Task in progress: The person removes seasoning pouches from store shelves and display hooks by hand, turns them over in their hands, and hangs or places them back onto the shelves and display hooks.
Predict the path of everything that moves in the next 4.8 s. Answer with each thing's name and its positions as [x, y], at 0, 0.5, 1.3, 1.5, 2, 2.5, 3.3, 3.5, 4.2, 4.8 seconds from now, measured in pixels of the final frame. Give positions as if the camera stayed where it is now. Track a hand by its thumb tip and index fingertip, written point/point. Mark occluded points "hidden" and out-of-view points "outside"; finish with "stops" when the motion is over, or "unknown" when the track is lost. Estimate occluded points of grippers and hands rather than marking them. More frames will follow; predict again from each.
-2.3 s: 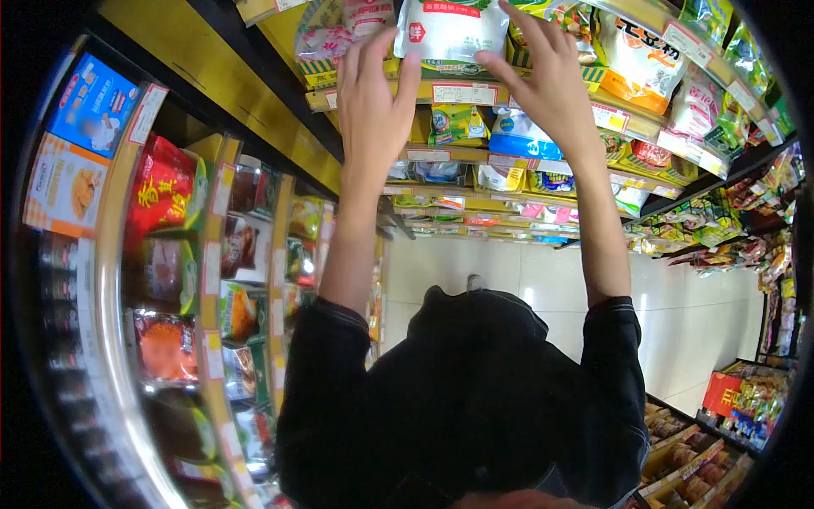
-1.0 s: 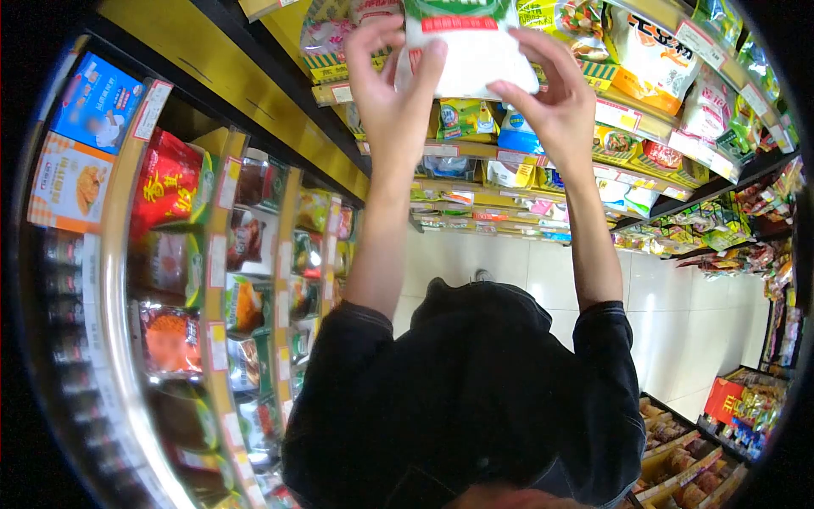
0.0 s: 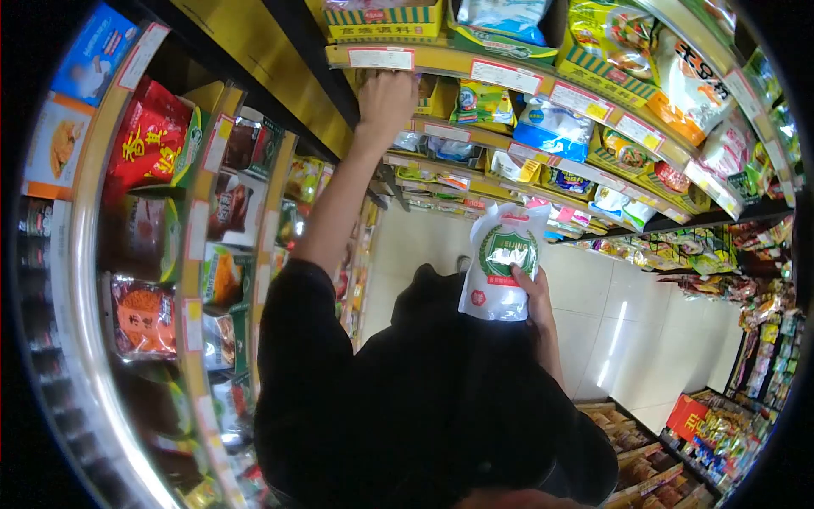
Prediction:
white and green MSG pouch: [505, 261] [519, 264] [536, 264] [541, 262] [536, 258] [549, 266] [478, 193] [441, 132] [412, 69] [402, 79]
blue-edged MSG bag with colorful print: hidden [409, 86] [370, 97] [380, 108] [369, 137] [379, 202] [360, 260] [360, 267] [348, 259] [353, 241]
left hand: [411, 79]/[404, 71] [416, 62]/[399, 40] [350, 71]/[374, 72] [360, 89]/[376, 85] [349, 155]/[383, 126] [352, 226]/[402, 205] [346, 272]/[360, 216] [354, 270]/[336, 235] [349, 264]/[324, 235] [359, 250]/[329, 222]
right hand: [514, 269]/[510, 256] [531, 270]/[526, 258] [543, 274]/[537, 258] [547, 272]/[544, 256] [546, 267]/[544, 251] [557, 274]/[556, 261] [492, 191]/[488, 185] [450, 127]/[441, 135] [420, 41]/[424, 35] [408, 61]/[416, 48]

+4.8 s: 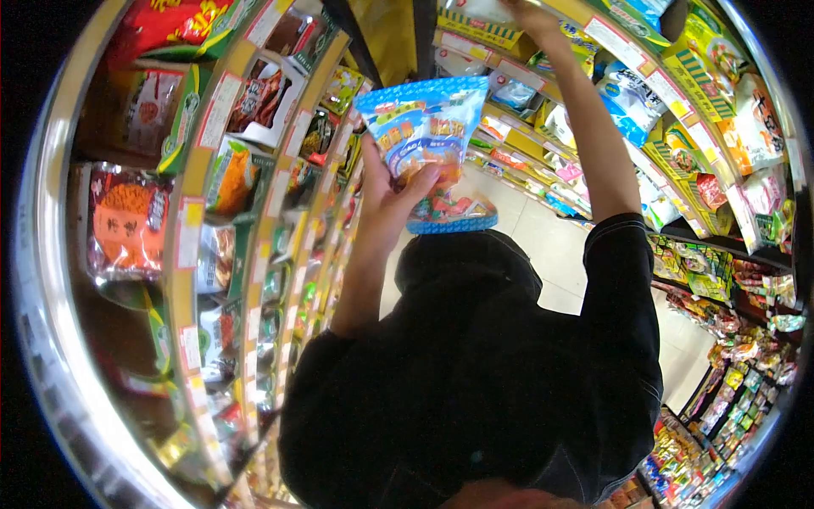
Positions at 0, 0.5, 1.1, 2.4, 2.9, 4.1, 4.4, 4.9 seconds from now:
blue-edged MSG bag with colorful print: [426, 153] [421, 141] [420, 170] [498, 135] [503, 144] [585, 18] outside [490, 15]
blue and white seasoning bag: [511, 93] [511, 93] [501, 92] [690, 124] outside [677, 6] outside outside
left hand: [435, 163]/[398, 126] [427, 150]/[390, 122] [425, 184]/[386, 149] [503, 139]/[491, 107] [509, 153]/[492, 117] outside outside [455, 15]/outside
right hand: outside [521, 123]/[520, 113] [516, 94]/[525, 93] [710, 131]/[696, 140] unknown

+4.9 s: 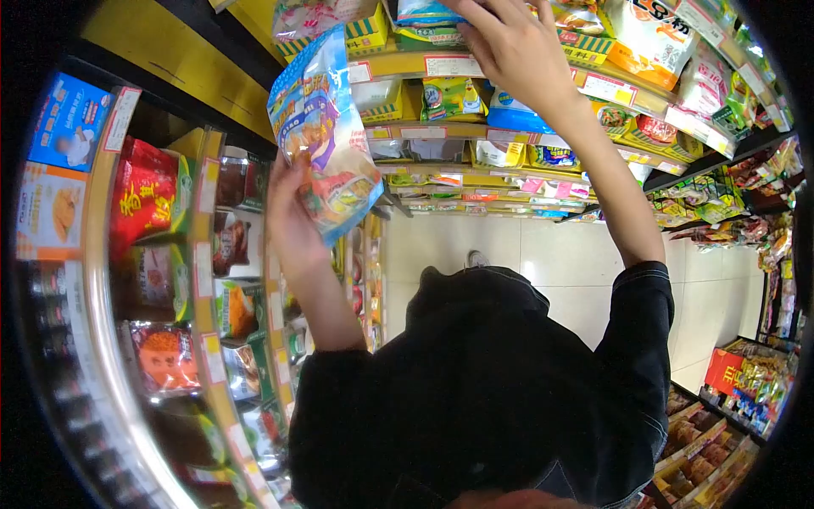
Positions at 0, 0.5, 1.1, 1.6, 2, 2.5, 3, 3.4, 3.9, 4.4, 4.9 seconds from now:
blue-edged MSG bag with colorful print: [324, 136] [328, 182] [426, 219] [470, 233] [453, 229] [465, 238] [460, 239] [450, 177] [433, 146] hidden hidden
blue and white seasoning bag: [429, 11] hidden hidden hidden hidden hidden hidden hidden hidden outside outside
left hand: [291, 164]/[295, 134] [303, 211]/[306, 184] [423, 236]/[398, 200] [455, 231]/[456, 224] [442, 230]/[445, 225] [449, 238]/[451, 228] [452, 234]/[452, 224] [421, 242]/[429, 240] [402, 286]/[408, 283] [400, 284]/[403, 287] [518, 246]/[510, 261]
right hand: [475, 29]/outside [476, 38]/[455, 13] [458, 232]/[446, 204] [487, 236]/[477, 229] [468, 239]/[463, 226] [474, 247]/[469, 234] [469, 247]/[465, 236] [456, 179]/[453, 177] [438, 132]/[438, 122] [460, 235]/[460, 224] [599, 325]/[593, 322]

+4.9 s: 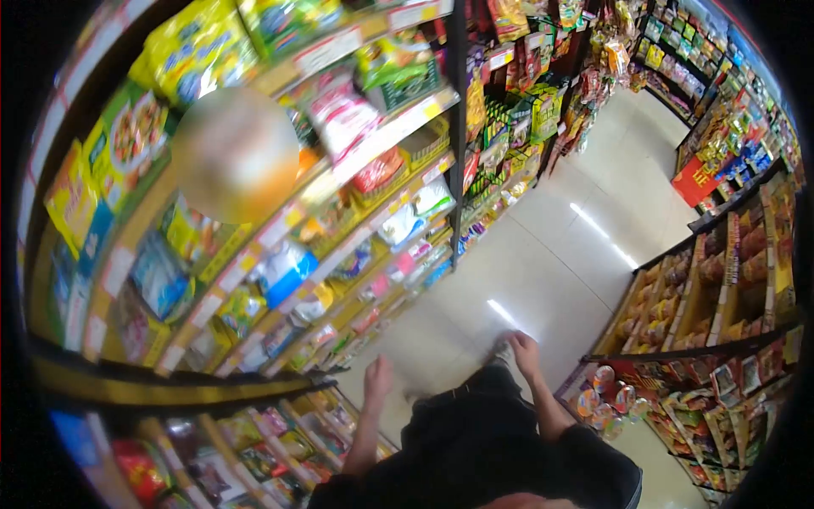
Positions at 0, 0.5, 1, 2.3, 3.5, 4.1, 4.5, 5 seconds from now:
yellow chicken soup seasoning pouch: hidden hidden hidden [606, 27] [617, 28] [647, 93] [641, 99] [642, 103]
left hand: [380, 355]/[385, 370] [562, 256]/[562, 254] [584, 181]/[587, 185] [651, 105]/[651, 106] [657, 98]/[656, 93] [653, 65]/[649, 63] [646, 74]/[644, 73] [647, 76]/[645, 78]
right hand: [511, 338]/[506, 339] [627, 267]/[622, 265] [621, 175]/[615, 176] [665, 97]/[661, 97] [634, 6]/[630, 4] [653, 65]/[651, 67] [622, 45]/[620, 41] [629, 45]/[629, 45]

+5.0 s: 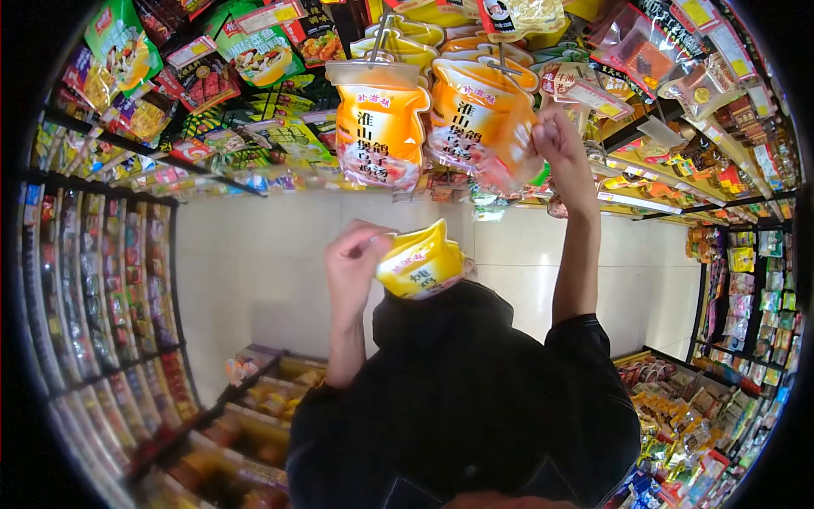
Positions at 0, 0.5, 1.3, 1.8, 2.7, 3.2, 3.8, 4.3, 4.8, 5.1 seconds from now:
yellow chicken soup seasoning pouch: [422, 263] [483, 236] [454, 239] [465, 236] [321, 257] [377, 132] stops
orange and red hot pot dipping sauce packet: [511, 153] [562, 262] [522, 268] [532, 265] [460, 164] [528, 273] [543, 207] [530, 173] [522, 166] [522, 162]
orange soup seasoning pouch: [380, 131] [380, 131] [380, 131] [380, 131] [390, 137] [483, 273] [489, 180] [471, 143] [471, 136] [473, 130]
left hand: [388, 239]/[389, 236] [499, 210]/[488, 202] [446, 202]/[442, 189] [457, 201]/[454, 187] [273, 199]/[274, 191] [357, 83]/[359, 71] [368, 63]/[361, 53] [353, 106]/[334, 91] [482, 145]/[497, 109] [501, 132]/[506, 88]
right hand: [534, 128]/[535, 129] [560, 216]/[539, 207] [491, 215]/[481, 219] [505, 211]/[492, 216] [425, 106]/[423, 106] [511, 219]/[508, 222] [550, 151]/[539, 148] [532, 110]/[524, 105] [531, 100]/[527, 98] [538, 102]/[535, 99]

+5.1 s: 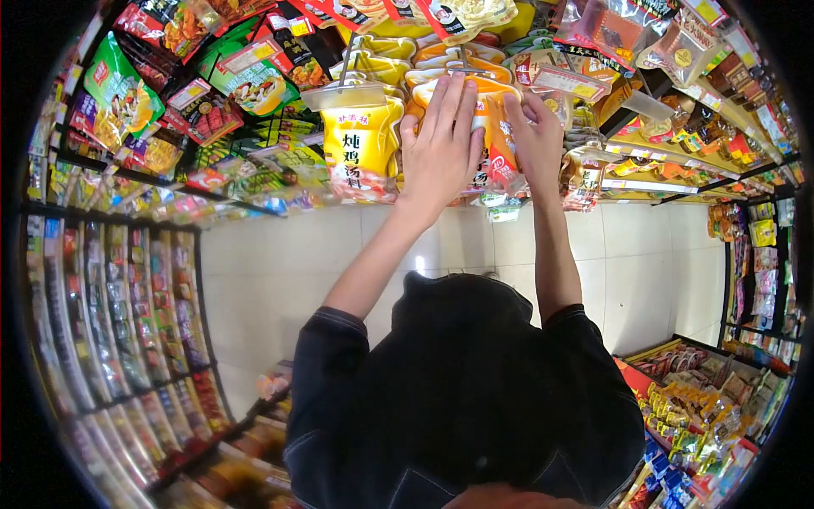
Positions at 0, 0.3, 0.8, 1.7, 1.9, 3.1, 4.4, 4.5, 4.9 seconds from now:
orange and red hot pot dipping sauce packet: [504, 159] [506, 151] [529, 200] [346, 39] [317, 14] outside outside stops
clear hot pot base packet: [553, 95] [553, 95] [553, 95] [553, 95] [553, 95] [553, 95] [544, 109] [540, 107] [572, 128]
left hand: [476, 132]/[472, 89] [478, 122]/[469, 81] [480, 165]/[474, 133] [306, 3]/outside outside outside [571, 346]/[581, 333] [558, 337]/[567, 326] [551, 297]/[558, 295]
right hand: [510, 96]/[510, 94] [508, 92]/[510, 91] [554, 156]/[549, 171] [340, 8]/outside outside [407, 59]/[406, 34] [573, 105]/[577, 94] [570, 100]/[574, 93] [605, 115]/[597, 112]

